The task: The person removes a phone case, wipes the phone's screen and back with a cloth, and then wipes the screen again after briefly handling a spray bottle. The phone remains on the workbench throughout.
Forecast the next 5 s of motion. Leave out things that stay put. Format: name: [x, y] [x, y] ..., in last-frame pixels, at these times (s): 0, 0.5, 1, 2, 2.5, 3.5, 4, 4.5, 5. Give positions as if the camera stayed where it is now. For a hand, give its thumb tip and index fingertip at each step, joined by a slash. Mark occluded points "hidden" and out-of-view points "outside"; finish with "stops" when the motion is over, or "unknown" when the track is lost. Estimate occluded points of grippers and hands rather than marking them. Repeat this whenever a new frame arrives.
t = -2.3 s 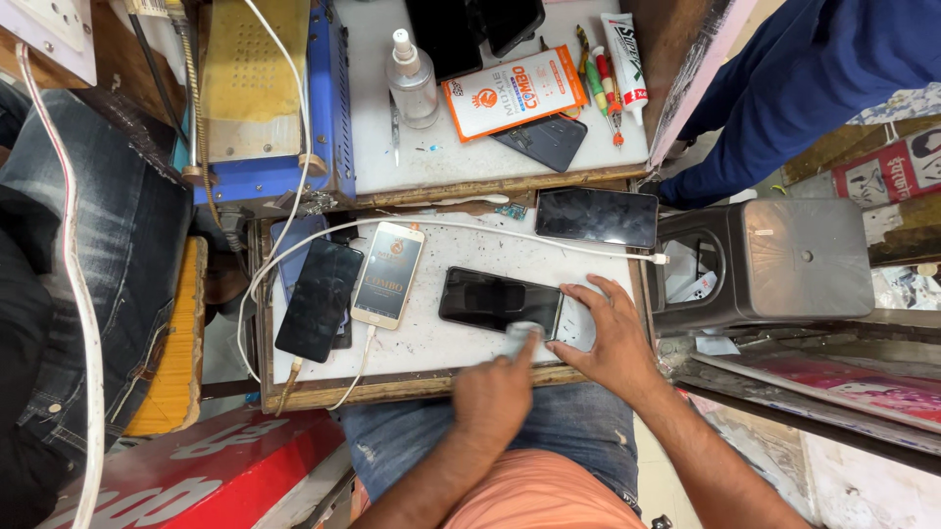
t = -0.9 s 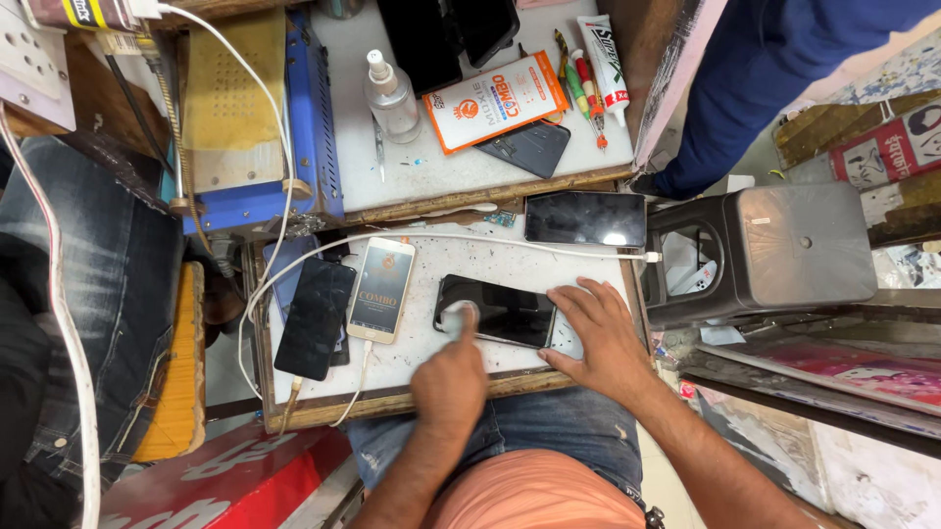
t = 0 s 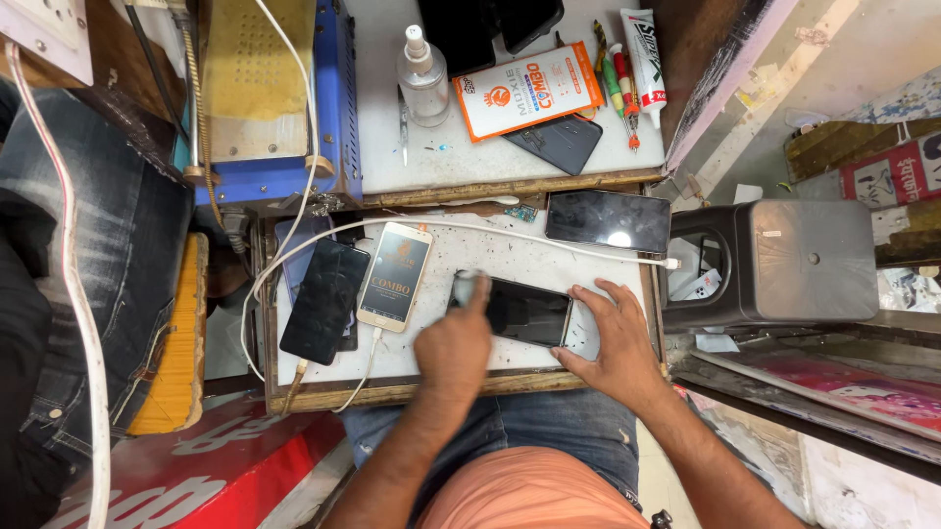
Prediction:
small white cleaning cloth: [469, 284] [444, 320] [471, 298] [543, 307] [450, 305] [530, 344] [522, 342] [537, 315] [460, 288]
left hand: [478, 320]/[483, 279] [447, 358]/[447, 318] [476, 336]/[480, 291] [552, 344]/[554, 296] [453, 342]/[453, 299] [522, 373]/[535, 333] [516, 376]/[529, 337] [541, 346]/[549, 303] [475, 316]/[473, 278]

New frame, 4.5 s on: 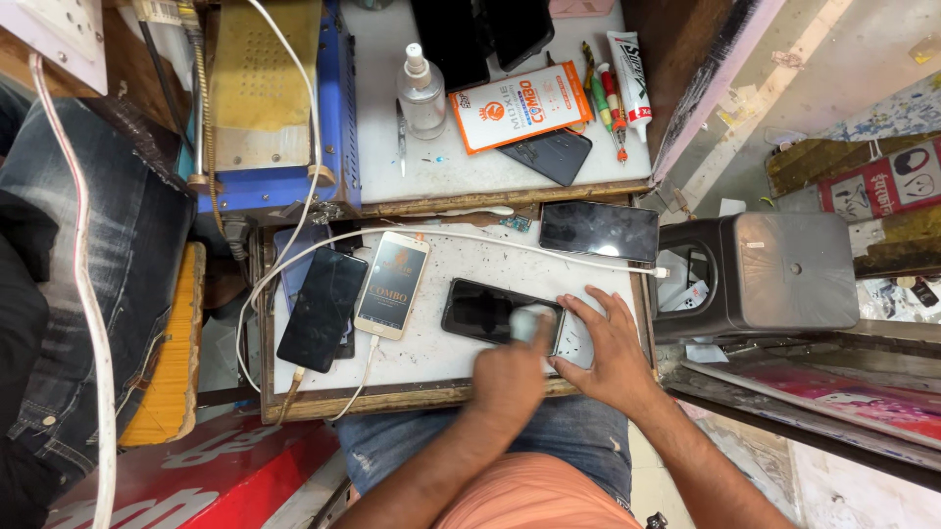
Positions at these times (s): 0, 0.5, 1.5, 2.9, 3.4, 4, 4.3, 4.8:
small white cleaning cloth: [531, 322] [455, 296] [442, 325] [318, 294] [484, 361] [512, 326] [515, 316] [519, 301]
left hand: [535, 352]/[543, 311] [470, 324]/[469, 286] [450, 358]/[446, 323] [308, 304]/[309, 280] [477, 379]/[475, 369] [516, 334]/[518, 325] [484, 308]/[489, 291] [514, 319]/[518, 297]
right hand: [556, 365]/[568, 296] [554, 365]/[569, 297] [552, 363]/[567, 296] [566, 343]/[568, 303] [506, 365]/[501, 371] [561, 349]/[573, 302] [546, 360]/[567, 296] [547, 362]/[568, 298]

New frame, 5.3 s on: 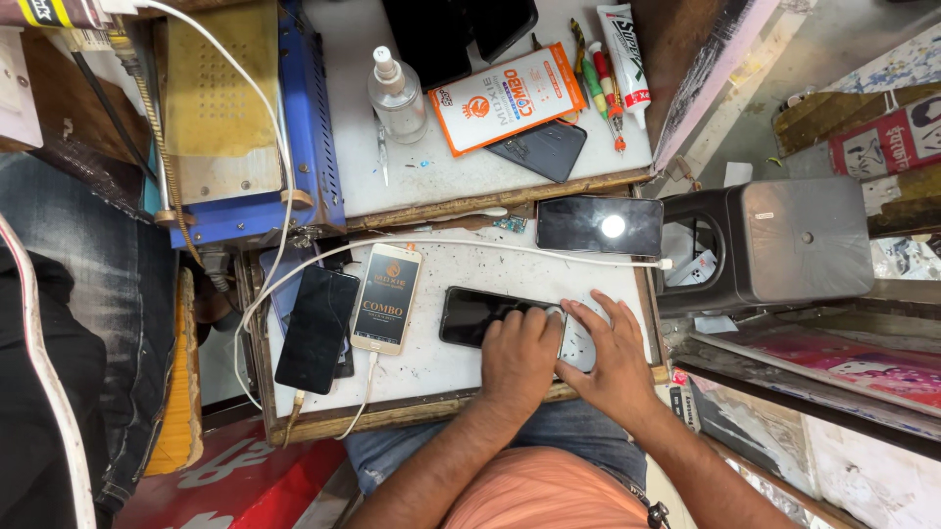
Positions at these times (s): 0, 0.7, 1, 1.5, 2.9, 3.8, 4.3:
small white cleaning cloth: [553, 314] [557, 316] [536, 314] [503, 310] [526, 355] [450, 338] hidden
left hand: [549, 337]/[553, 315] [551, 333]/[555, 313] [437, 313]/[440, 293] [504, 330]/[504, 312] [515, 371]/[529, 352] [447, 353]/[456, 336] [560, 321]/[563, 310]

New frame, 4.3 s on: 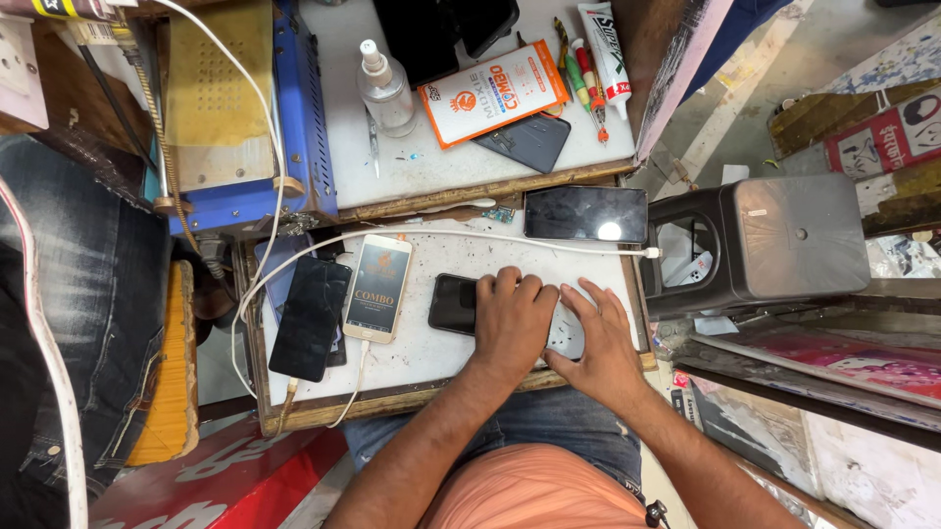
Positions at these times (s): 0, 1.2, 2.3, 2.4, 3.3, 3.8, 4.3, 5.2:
small white cleaning cloth: hidden [548, 298] [443, 285] [450, 288] [494, 321] [537, 340] [476, 316] hidden
left hand: [546, 307]/[549, 295] [546, 318]/[544, 301] [462, 296]/[454, 286] [463, 300]/[458, 293] [493, 336]/[494, 319] [530, 350]/[532, 335] [479, 330]/[476, 317] [444, 286]/[439, 288]

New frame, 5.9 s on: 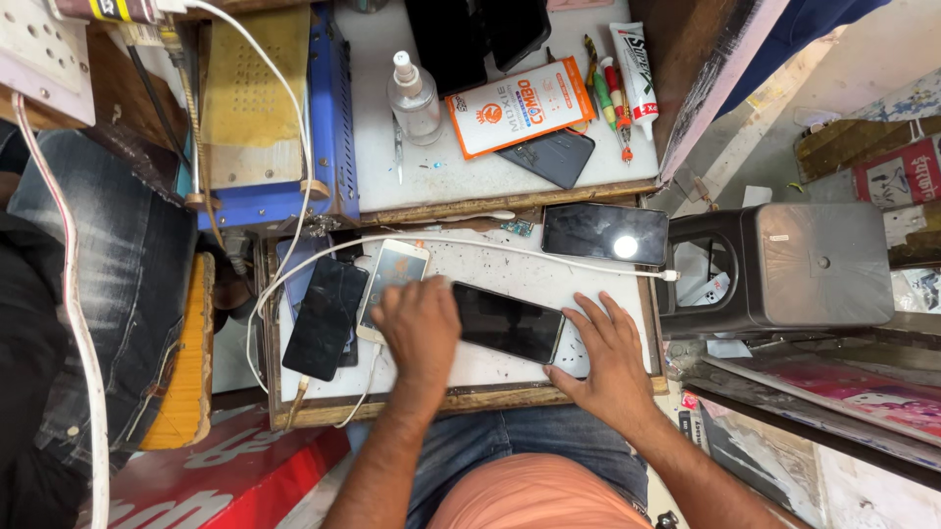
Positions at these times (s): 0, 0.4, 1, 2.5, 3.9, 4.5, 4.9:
small white cleaning cloth: hidden hidden [460, 308] [524, 401] hidden hidden hidden
left hand: [451, 284]/[445, 280] [501, 307]/[496, 305] [463, 312]/[455, 307] [522, 403]/[516, 385] [472, 360]/[448, 292] [464, 358]/[438, 298] [436, 345]/[430, 332]
right hand: [550, 373]/[568, 310] [550, 374]/[568, 311] [548, 372]/[566, 310] [532, 368]/[519, 345] [545, 358]/[531, 302] [533, 337]/[530, 282] [521, 346]/[518, 289]

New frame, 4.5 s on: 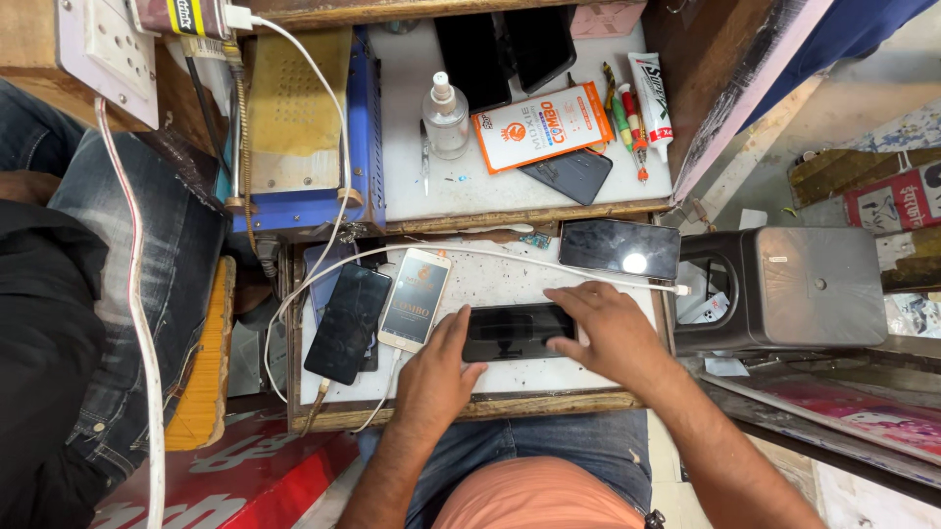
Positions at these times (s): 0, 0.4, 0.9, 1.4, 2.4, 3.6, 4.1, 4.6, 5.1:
thin metal scalpel: [425, 159] [425, 159] [425, 159] [425, 159] [425, 159] [422, 147] [434, 295] [535, 339] [540, 333]
left hand: [483, 365]/[460, 306] [456, 352]/[450, 339] [460, 350]/[456, 349] [461, 349]/[455, 353] [461, 348]/[456, 353] [428, 163]/[415, 166] [457, 318]/[454, 308] [548, 323]/[543, 323] [547, 325]/[543, 326]
right hand: [552, 347]/[550, 293] [540, 355]/[538, 299] [579, 332]/[582, 306] [577, 331]/[580, 306] [582, 350]/[576, 320] [576, 354]/[577, 323] [562, 366]/[570, 313] [550, 370]/[569, 297] [550, 368]/[569, 297]

